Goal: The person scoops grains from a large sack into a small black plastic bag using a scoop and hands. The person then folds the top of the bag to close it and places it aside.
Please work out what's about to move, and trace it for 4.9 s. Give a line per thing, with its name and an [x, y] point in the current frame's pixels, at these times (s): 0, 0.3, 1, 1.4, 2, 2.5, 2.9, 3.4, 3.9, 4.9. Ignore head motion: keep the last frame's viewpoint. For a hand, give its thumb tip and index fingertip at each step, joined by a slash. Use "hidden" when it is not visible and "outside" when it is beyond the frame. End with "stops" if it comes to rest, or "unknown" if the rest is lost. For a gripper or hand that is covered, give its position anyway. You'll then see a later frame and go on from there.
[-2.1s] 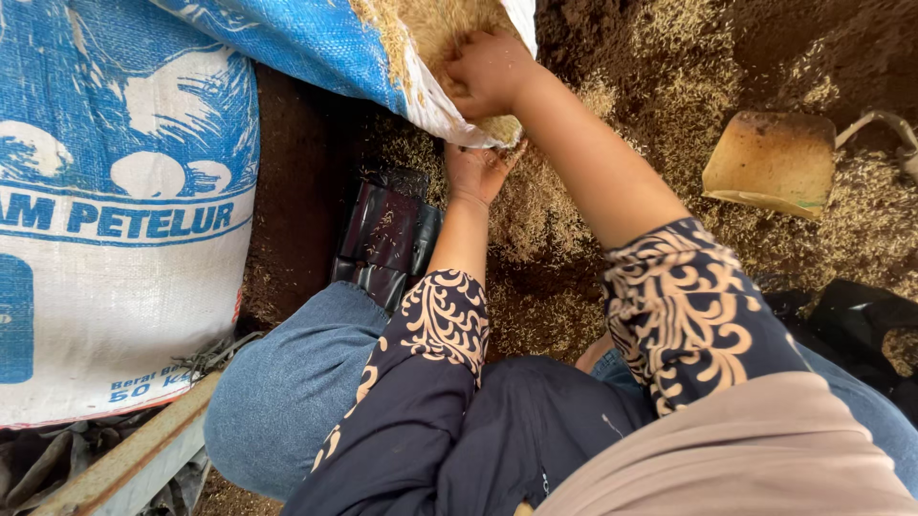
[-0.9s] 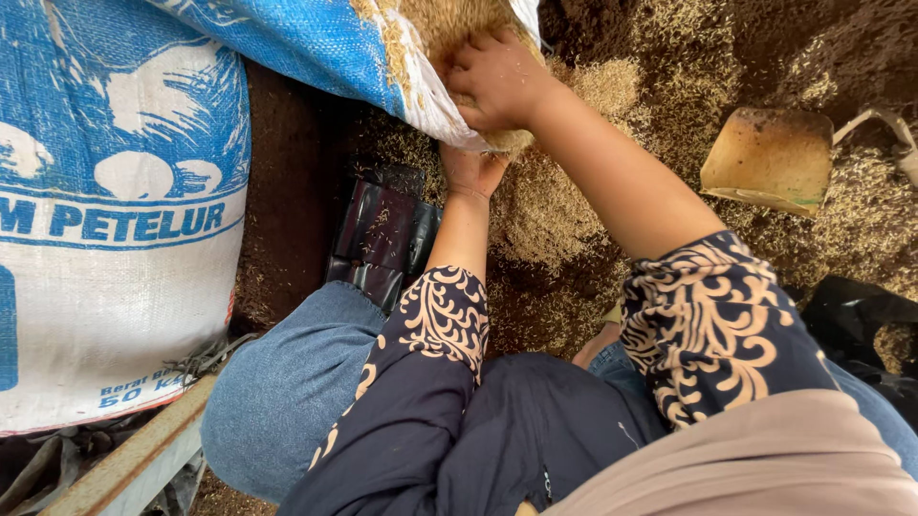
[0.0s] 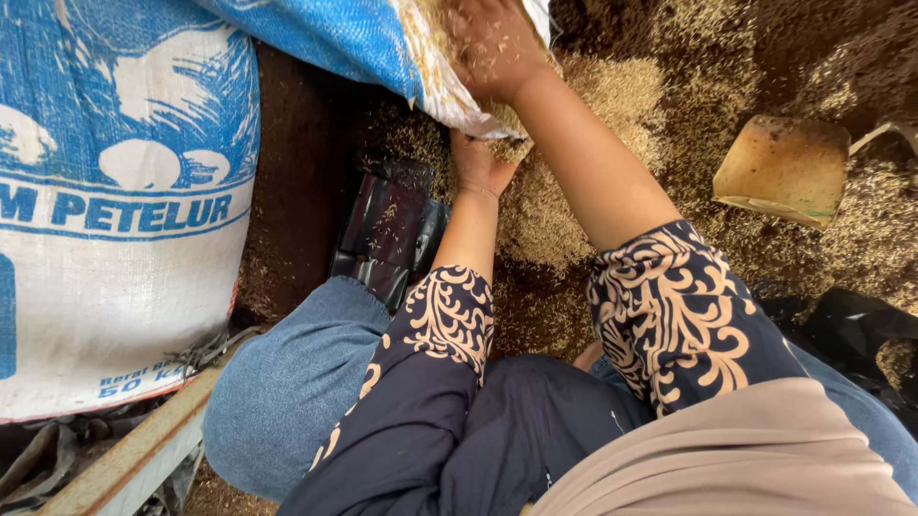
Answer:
open blue and white sack of rice husks: [390, 39] [398, 38] [395, 43] [398, 51] outside stops
pile of rice husks and soil: [574, 172] [574, 172] [574, 172] [574, 172] [653, 184] [685, 171] [728, 191] [712, 160] [715, 100] [834, 18]
left hand: [496, 111]/[493, 90] [469, 110]/[494, 93] [495, 124]/[489, 102] [471, 111]/[500, 91] [578, 146]/[578, 141] [553, 124]/[537, 111] [583, 124]/[578, 115] [549, 86]/[523, 67] [595, 87]/[581, 83] outside
right hand: [442, 55]/[440, 8] [494, 111]/[510, 102] [440, 36]/[434, 6] [474, 109]/[484, 98] [625, 168]/[636, 134] [652, 171]/[650, 183] [697, 131]/[684, 146] [678, 141]/[700, 146] [649, 122]/[653, 109] [733, 61]/[724, 59]

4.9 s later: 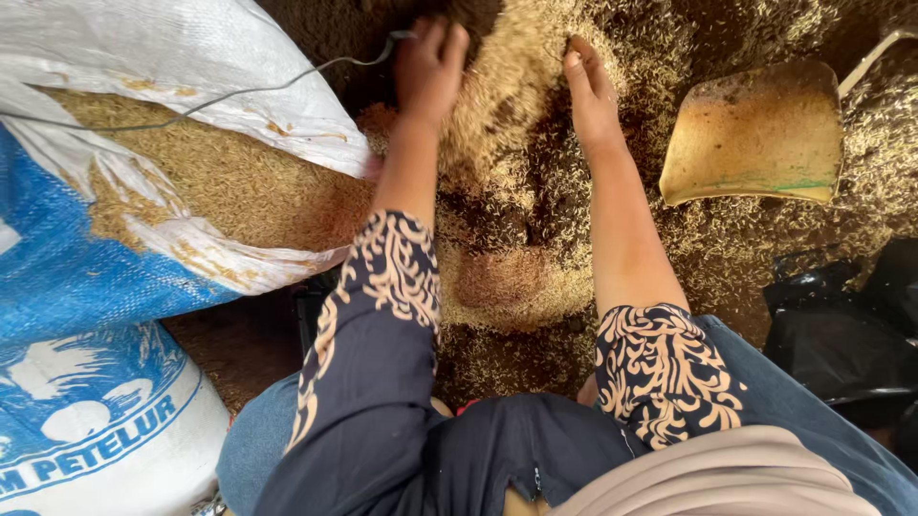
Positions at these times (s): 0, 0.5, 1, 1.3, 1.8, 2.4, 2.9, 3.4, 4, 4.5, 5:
pile of rice husks and soil: [509, 136] [493, 163] [489, 177] [503, 212] [496, 258] [485, 245] [489, 237] [484, 218] [483, 181] [494, 193] [480, 158]
left hand: [459, 23]/[443, 10] outside [405, 38]/[389, 22] [433, 109]/[446, 66] [405, 174]/[372, 149] [398, 186]/[362, 156] [435, 188]/[404, 176] [379, 163]/[353, 147] [403, 147]/[402, 133] [399, 112]/[380, 101] [387, 43]/[361, 37]
right hand: [570, 57]/[575, 40] [491, 46]/[511, 5] unknown

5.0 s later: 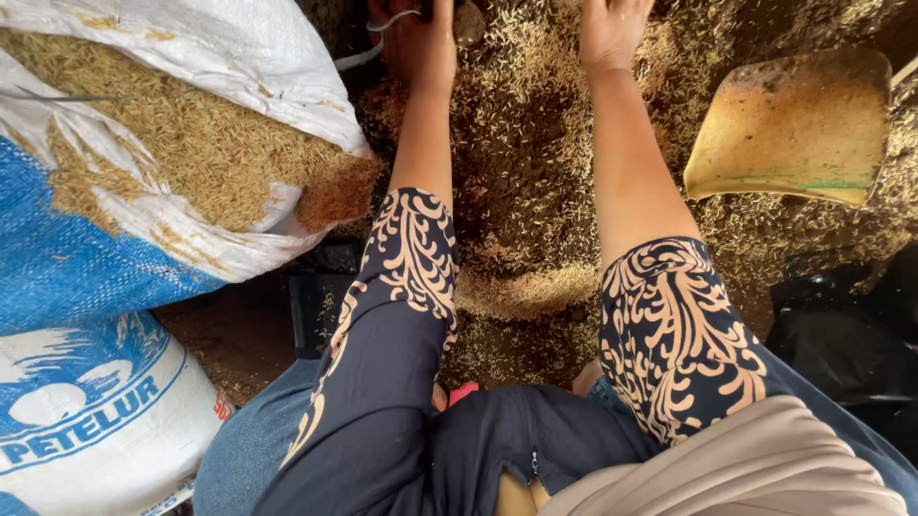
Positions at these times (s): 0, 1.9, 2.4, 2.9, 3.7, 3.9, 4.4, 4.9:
pile of rice husks and soil: [524, 122] hidden [561, 159] [529, 147] [508, 184] [515, 205] [526, 187] [520, 193]

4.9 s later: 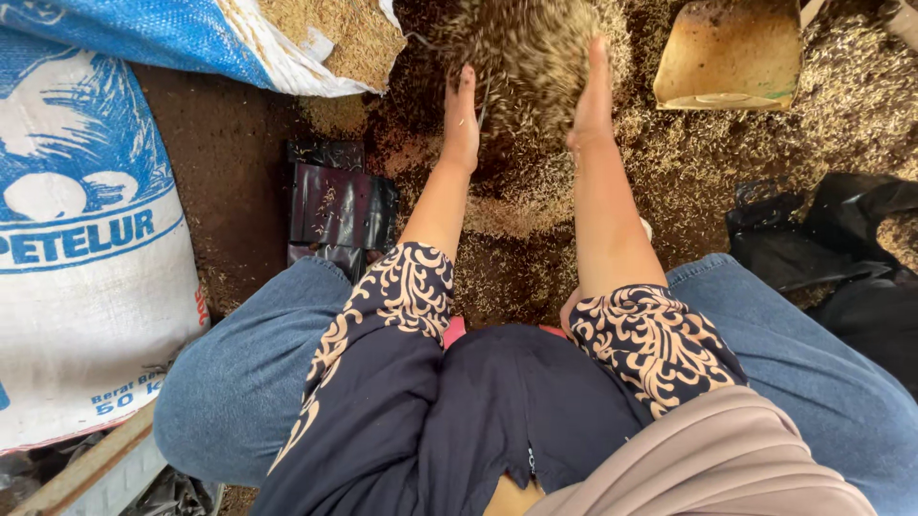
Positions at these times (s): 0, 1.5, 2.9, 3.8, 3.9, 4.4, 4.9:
pile of rice husks and soil: [528, 79] [521, 87] [513, 103] [497, 90] [498, 92] [514, 76] [523, 65]
left hand: [468, 69]/[447, 74] [443, 97]/[413, 107] [474, 162]/[439, 185] [463, 125]/[438, 105] [460, 133]/[433, 111] [419, 101]/[384, 106] [477, 93]/[445, 95]
right hand: [595, 41]/[599, 48] [614, 87]/[617, 95] [524, 171]/[555, 184] [536, 116]/[533, 83] [541, 86]/[545, 59] [594, 112]/[619, 124] [565, 89]/[604, 114]

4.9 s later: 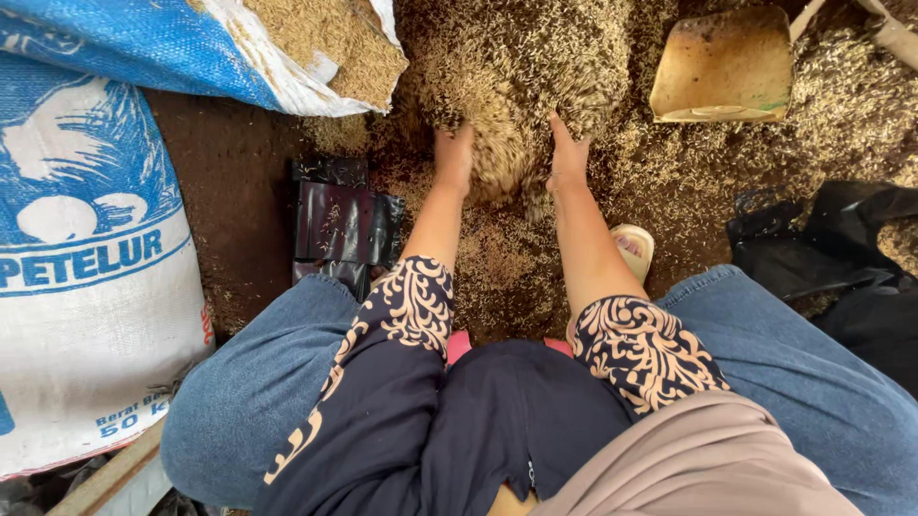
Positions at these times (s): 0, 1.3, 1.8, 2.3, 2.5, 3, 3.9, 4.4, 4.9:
pile of rice husks and soil: [509, 93] [508, 95] [515, 95] [503, 108] [503, 107] [512, 114] [499, 118] [498, 110] [493, 154]
left hand: [467, 121]/[437, 125] [416, 88]/[414, 95] [462, 85]/[446, 82] [416, 136]/[381, 140] [443, 131]/[409, 131] [464, 115]/[457, 116] [462, 157]/[441, 173] [476, 99]/[456, 96] [449, 216]/[408, 225]
right hand: [550, 113]/[590, 135] [596, 77]/[618, 86] [576, 68]/[581, 82] [586, 122]/[605, 125] [564, 138]/[587, 144] [561, 112]/[560, 129] [517, 157]/[537, 167] [517, 91]/[538, 83] [529, 215]/[563, 223]

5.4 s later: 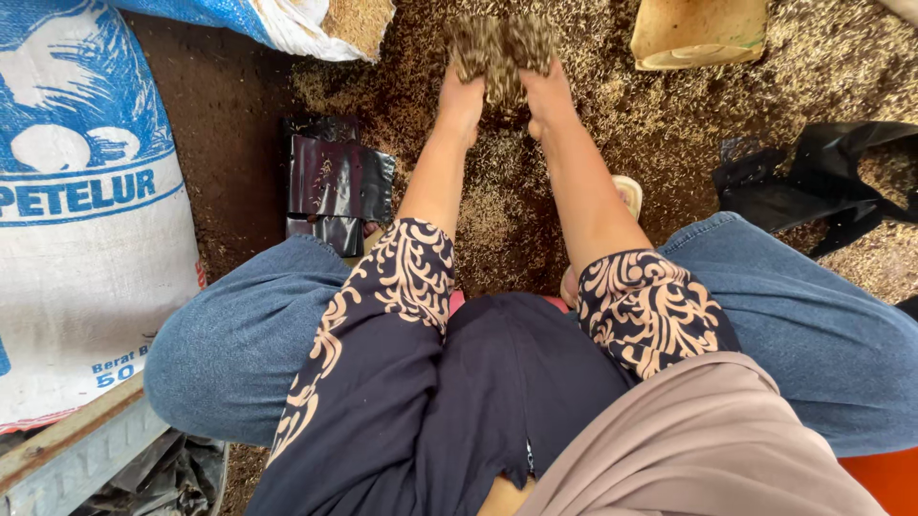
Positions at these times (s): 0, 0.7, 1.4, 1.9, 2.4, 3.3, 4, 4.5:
pile of rice husks and soil: [502, 64] [505, 69] [506, 86] [492, 103] [502, 86] [507, 58] [522, 41] [512, 52]
left hand: [487, 71]/[465, 50] [522, 62]/[506, 75] [453, 80]/[453, 80] [441, 129]/[427, 145] [457, 207]/[452, 215] [438, 98]/[398, 104] [463, 38]/[461, 45] [402, 56]/[378, 68]
right hand: [517, 70]/[544, 49] [540, 8]/outside [494, 189]/[489, 179] [490, 198]/[465, 182] [513, 198]/[503, 197] [562, 99]/[588, 101] [603, 17]/[597, 38] [610, 49]/[639, 58]

